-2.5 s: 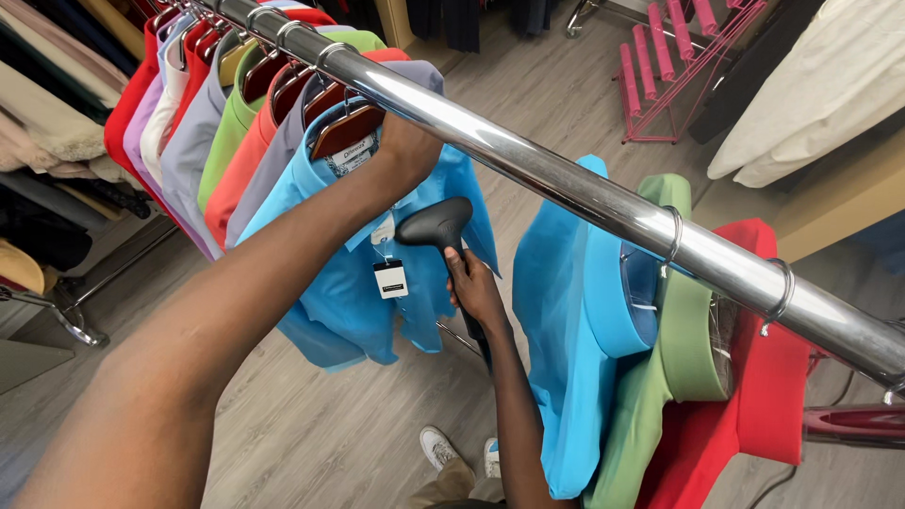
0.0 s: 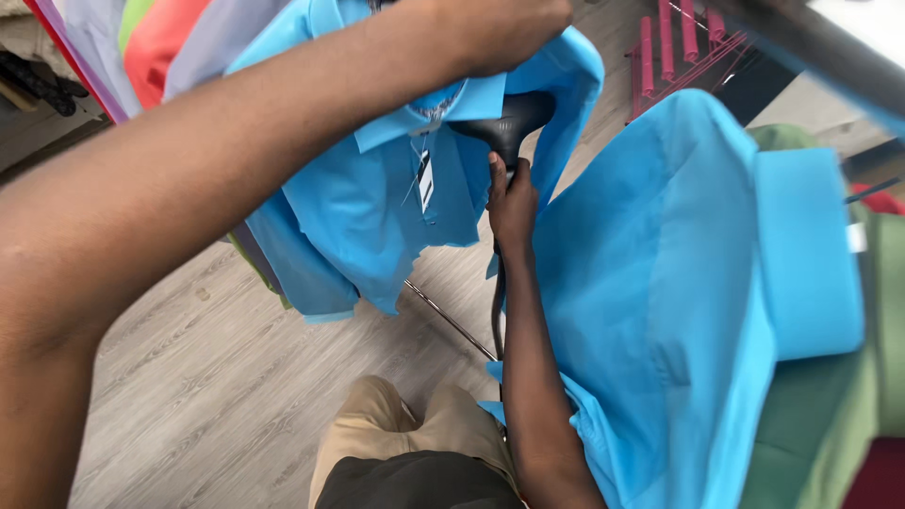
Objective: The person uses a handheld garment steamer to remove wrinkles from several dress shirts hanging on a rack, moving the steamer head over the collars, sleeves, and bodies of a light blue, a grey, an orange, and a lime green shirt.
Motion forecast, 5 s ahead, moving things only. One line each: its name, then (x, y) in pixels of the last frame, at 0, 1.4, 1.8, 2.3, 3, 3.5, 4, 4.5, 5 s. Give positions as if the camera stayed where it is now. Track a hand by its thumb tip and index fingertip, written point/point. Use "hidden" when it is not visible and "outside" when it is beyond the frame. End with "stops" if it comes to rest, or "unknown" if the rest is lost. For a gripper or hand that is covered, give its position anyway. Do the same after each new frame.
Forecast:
black handheld garment steamer: (506, 139) (535, 175) (535, 185) (544, 217) (523, 221) (521, 228) (526, 240) (532, 279) (543, 320)
light blue dress shirt: (396, 184) (362, 179) (365, 165) (366, 175) (339, 181) (364, 184) (385, 172) (392, 183) (392, 176)
left hand: (532, 18)/(526, 25) (496, 94)/(491, 110) (491, 94)/(523, 125) (501, 94)/(494, 101) (518, 282)/(510, 296) (482, 344)/(496, 335) (552, 426)/(566, 410) (537, 405)/(562, 425) (514, 455)/(507, 445)
right hand: (493, 162)/(496, 168) (522, 197)/(523, 230) (518, 214)/(525, 245) (530, 249)/(529, 275) (513, 250)/(526, 272) (513, 249)/(549, 225) (518, 268)/(550, 240) (518, 316)/(567, 277) (519, 368)/(583, 330)

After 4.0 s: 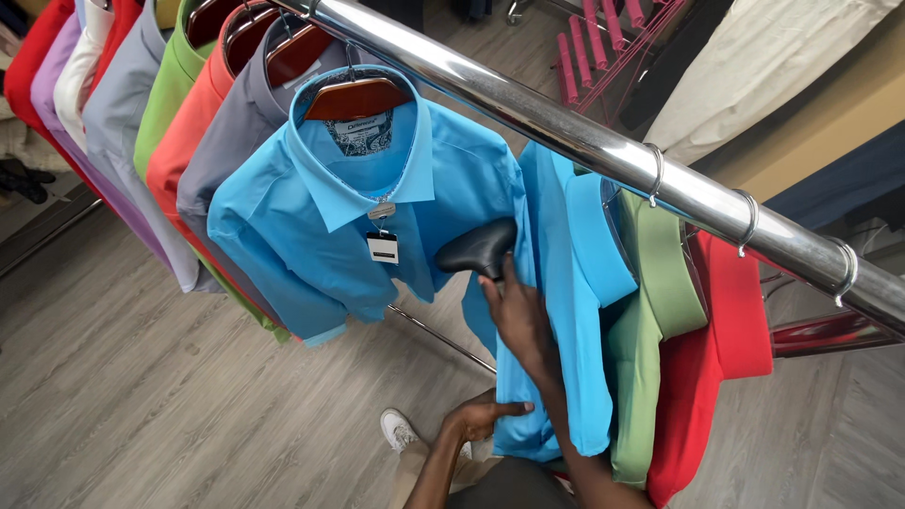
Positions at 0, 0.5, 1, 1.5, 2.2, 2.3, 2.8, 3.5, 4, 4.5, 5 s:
black handheld garment steamer: (485, 257) (493, 288) (504, 320) (512, 324) (461, 234) (469, 212) (489, 196) (526, 266) (517, 321) (478, 340) (503, 323)
light blue dress shirt: (361, 219) (369, 226) (369, 221) (362, 221) (367, 229) (368, 225) (365, 221) (374, 224) (383, 217) (381, 211) (373, 212)
left hand: (533, 406)/(545, 392) (520, 393)/(544, 406) (508, 438)/(501, 431) (453, 362)/(454, 358) (496, 410)/(487, 411) (501, 408)/(510, 410) (485, 394)/(509, 388) (479, 373)/(488, 374) (492, 420)/(499, 412) (482, 418)/(489, 413) (450, 428)/(464, 424)
right hand: (482, 281)/(505, 254) (487, 320)/(520, 282) (491, 360)/(536, 322) (492, 361)/(543, 330) (450, 265)/(487, 232) (459, 244)/(492, 209) (477, 223)/(508, 191) (512, 286)/(540, 268) (504, 339)/(538, 327) (460, 367)/(495, 365) (491, 353)/(492, 370)

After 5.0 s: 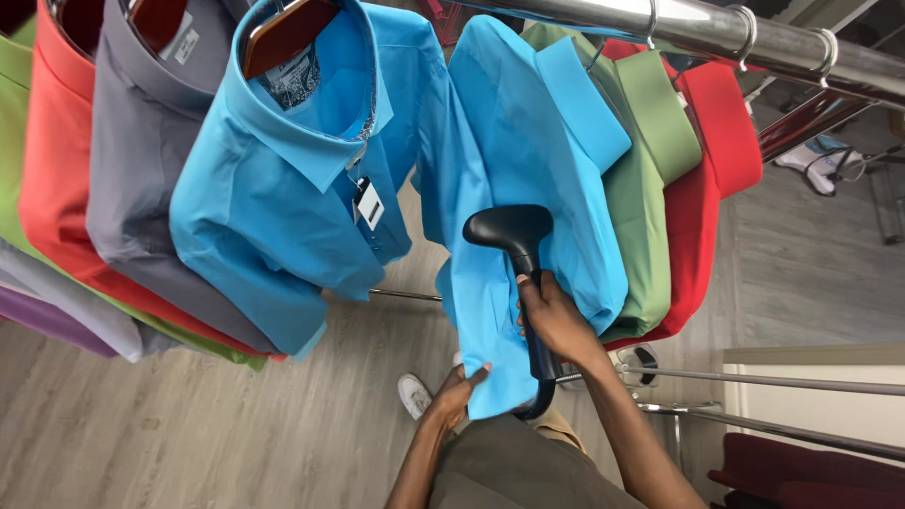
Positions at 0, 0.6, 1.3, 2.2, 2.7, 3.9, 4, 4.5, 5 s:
black handheld garment steamer: (518, 243) (442, 178) (496, 201) (499, 313) (494, 290) (490, 335) (482, 328) (468, 235) (440, 113)
light blue dress shirt: (318, 191) (309, 208) (308, 216) (319, 191) (319, 185) (318, 193) (320, 194) (321, 193) (314, 180)
left hand: (489, 363)/(496, 355) (536, 376)/(545, 387) (531, 378)/(536, 366) (513, 377)/(517, 362) (506, 390)/(519, 373) (504, 385)/(500, 357) (505, 389)/(500, 360) (490, 401)/(490, 376) (475, 413)/(490, 388)
right hand: (520, 276)/(523, 291) (450, 224)/(466, 178) (501, 236)/(503, 195) (508, 344)/(515, 309) (506, 328)/(513, 290) (504, 359)/(505, 331) (498, 353)/(499, 325) (469, 267)/(482, 231) (439, 153)/(458, 108)

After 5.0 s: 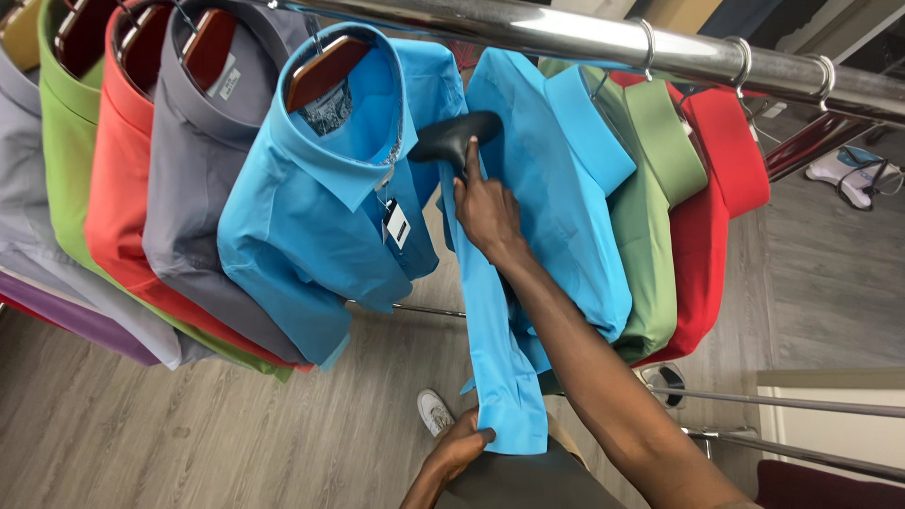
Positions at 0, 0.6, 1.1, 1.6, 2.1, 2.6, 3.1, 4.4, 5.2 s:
black handheld garment steamer: (457, 143) (516, 243) (552, 303) (597, 311) (545, 259) (394, 286) (239, 178) (206, 162) (197, 207)
light blue dress shirt: (342, 212) (340, 207) (357, 193) (440, 171) (478, 174) stops
grey dress shirt: (195, 177) (195, 177) (195, 177) (195, 177) (195, 177) (273, 222) (270, 203) (292, 185) (281, 180)
left hand: (492, 433)/(507, 408) (451, 396)/(455, 383) (298, 188)/(246, 157) (450, 228)/(435, 201) (503, 279)/(514, 280) (218, 274)/(189, 282) (202, 394)/(203, 391) (210, 310)/(148, 323) (142, 331)/(160, 325)
right hand: (456, 180)/(474, 138) (515, 270)/(505, 298) (576, 361)/(527, 351) (659, 342)/(573, 345) (588, 301)/(557, 342) (423, 303)/(403, 342) (255, 209)/(250, 234) (232, 194)/(232, 224) (225, 237)/(233, 263)

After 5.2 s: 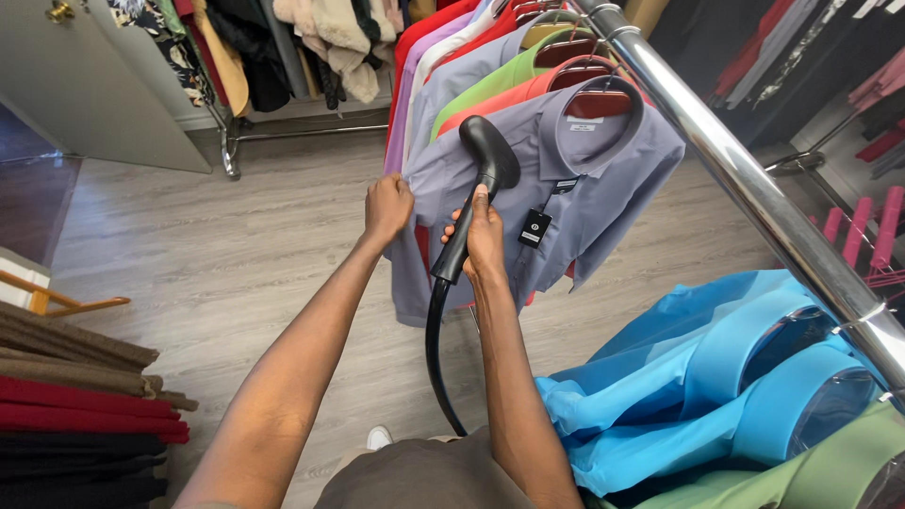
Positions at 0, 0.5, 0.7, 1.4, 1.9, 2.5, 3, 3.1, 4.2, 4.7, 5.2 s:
black handheld garment steamer: (489, 163) (463, 159) (467, 159) (483, 149) (417, 165) (320, 202) (262, 259) (254, 266) (238, 277) (356, 198) (436, 169)
grey dress shirt: (537, 198) (517, 201) (521, 200) (529, 197) (516, 194) (495, 194) (489, 197) (490, 197) (489, 201) (523, 190) (532, 196)
left hand: (399, 185)/(406, 193) (376, 164)/(370, 163) (374, 158)/(370, 156) (405, 204)/(387, 202) (322, 268)/(317, 264) (234, 294)/(225, 299) (193, 313)/(197, 316) (191, 318)/(196, 315) (161, 353)/(164, 324) (189, 339)/(200, 316) (230, 315)/(227, 313)
right hand: (480, 187)/(465, 203) (455, 184)/(440, 201) (459, 182)/(444, 200) (473, 173)/(456, 190) (409, 187)/(398, 209) (319, 219)/(313, 242) (264, 275)/(262, 297) (256, 281)/(256, 304) (240, 296)/(243, 319) (353, 220)/(348, 240) (426, 194)/(423, 217)

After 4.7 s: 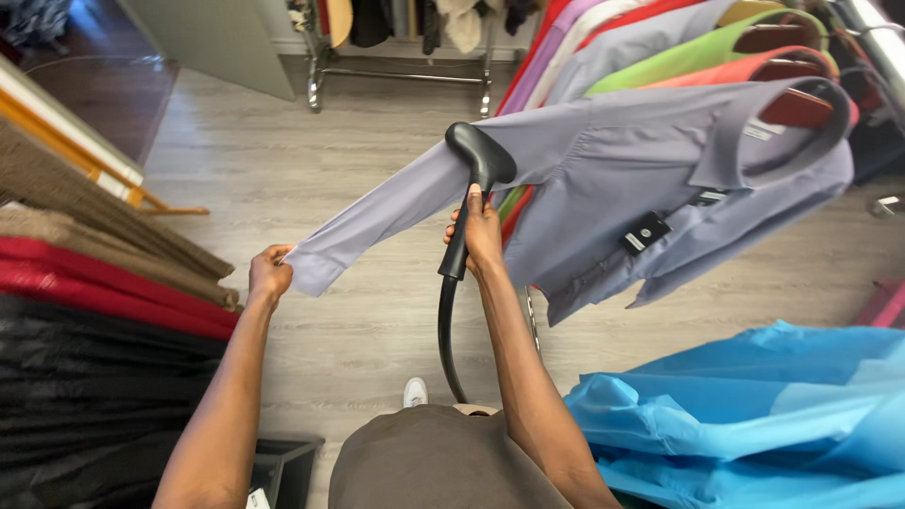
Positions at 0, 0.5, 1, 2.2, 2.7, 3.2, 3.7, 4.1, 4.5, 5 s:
black handheld garment steamer: (482, 163) (587, 149) (658, 148) (573, 215) (551, 237) (552, 242) (619, 191) (647, 208) (664, 257) (738, 217)
grey dress shirt: (651, 184) (648, 190) (678, 197) (657, 192) (618, 217) (624, 209) (660, 176) (659, 180) (686, 197) (659, 207)
left hand: (285, 267)/(297, 247) (319, 250)/(317, 248) (603, 169)/(591, 118) (574, 158)/(566, 163) (567, 158)/(562, 153) (562, 163)/(551, 161) (556, 164)/(561, 154) (574, 154)/(580, 110) (621, 179)/(650, 119) (626, 149)/(667, 119)
right hand: (475, 186)/(464, 205) (571, 175)/(556, 198) (643, 183)/(638, 195) (564, 237)/(570, 243) (544, 254)/(551, 261) (545, 260)/(560, 257) (603, 216)/(604, 220) (631, 236)/(630, 240) (645, 283)/(637, 286) (721, 246)/(709, 256)

